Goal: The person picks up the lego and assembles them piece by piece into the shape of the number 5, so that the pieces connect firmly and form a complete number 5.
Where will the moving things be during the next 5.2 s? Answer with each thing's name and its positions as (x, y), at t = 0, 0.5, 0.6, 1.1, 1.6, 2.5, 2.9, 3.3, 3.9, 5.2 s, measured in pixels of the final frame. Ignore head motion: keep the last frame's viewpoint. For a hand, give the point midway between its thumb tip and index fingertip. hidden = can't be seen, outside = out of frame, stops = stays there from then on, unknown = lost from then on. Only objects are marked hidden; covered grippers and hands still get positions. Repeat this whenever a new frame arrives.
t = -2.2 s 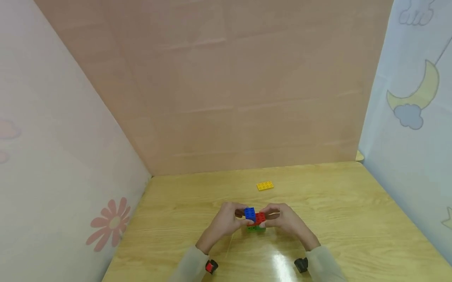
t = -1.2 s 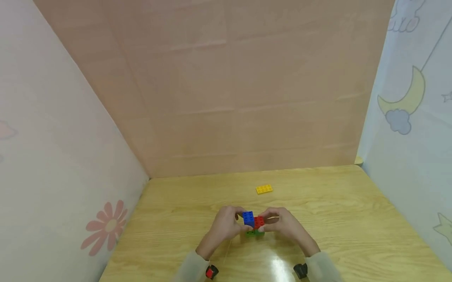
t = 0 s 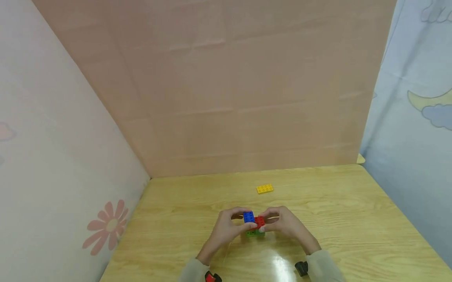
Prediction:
right hand: (262, 227) (263, 227) (262, 226) (262, 226) (262, 226) (262, 227) (264, 222) (271, 206) (273, 191) (268, 189)

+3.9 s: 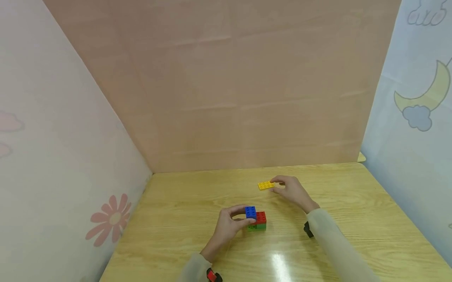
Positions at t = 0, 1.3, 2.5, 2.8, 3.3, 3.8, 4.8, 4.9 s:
flat yellow lego plate: (266, 185) (267, 185) (268, 182) (268, 185) (264, 194) (255, 200) (256, 208) (256, 207)
right hand: (275, 187) (270, 186) (271, 185) (271, 188) (266, 198) (255, 205) (255, 216) (256, 216)

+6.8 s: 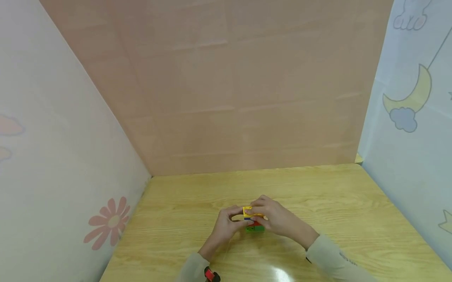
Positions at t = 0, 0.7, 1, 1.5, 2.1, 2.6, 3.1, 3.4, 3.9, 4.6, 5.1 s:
blue, red and green lego stack: (255, 225) (255, 224) (255, 224) (255, 224) (254, 223) (255, 223) (255, 223) (255, 223) (254, 222) (254, 217) (251, 214)
flat yellow lego plate: (254, 211) (254, 211) (253, 211) (253, 211) (252, 211) (253, 211) (253, 211) (253, 211) (253, 208) (252, 199) (250, 196)
left hand: (256, 219) (256, 219) (255, 217) (255, 218) (255, 218) (256, 218) (254, 214) (254, 215) (253, 211) (251, 206) (248, 205)
right hand: (253, 220) (249, 215) (249, 214) (248, 215) (262, 217) (263, 222) (263, 221) (263, 221) (262, 222) (263, 218) (261, 216)

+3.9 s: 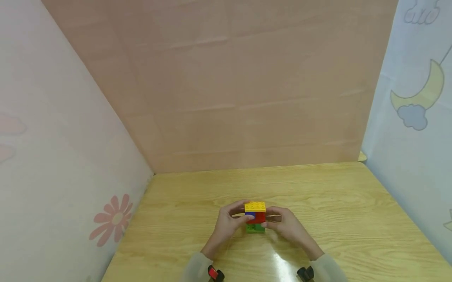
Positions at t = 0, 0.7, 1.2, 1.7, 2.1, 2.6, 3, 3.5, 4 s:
blue, red and green lego stack: (256, 220) (256, 216) (253, 212) stops
flat yellow lego plate: (255, 207) (254, 198) (252, 194) (252, 194) (251, 193) (251, 195) stops
left hand: (255, 210) (253, 205) (250, 203) (251, 203) (250, 203) (251, 204) (251, 206) (251, 205) (233, 196)
right hand: (264, 220) (265, 217) (263, 214) (263, 214) (263, 213) (263, 216) (263, 215) (263, 215) (271, 195)

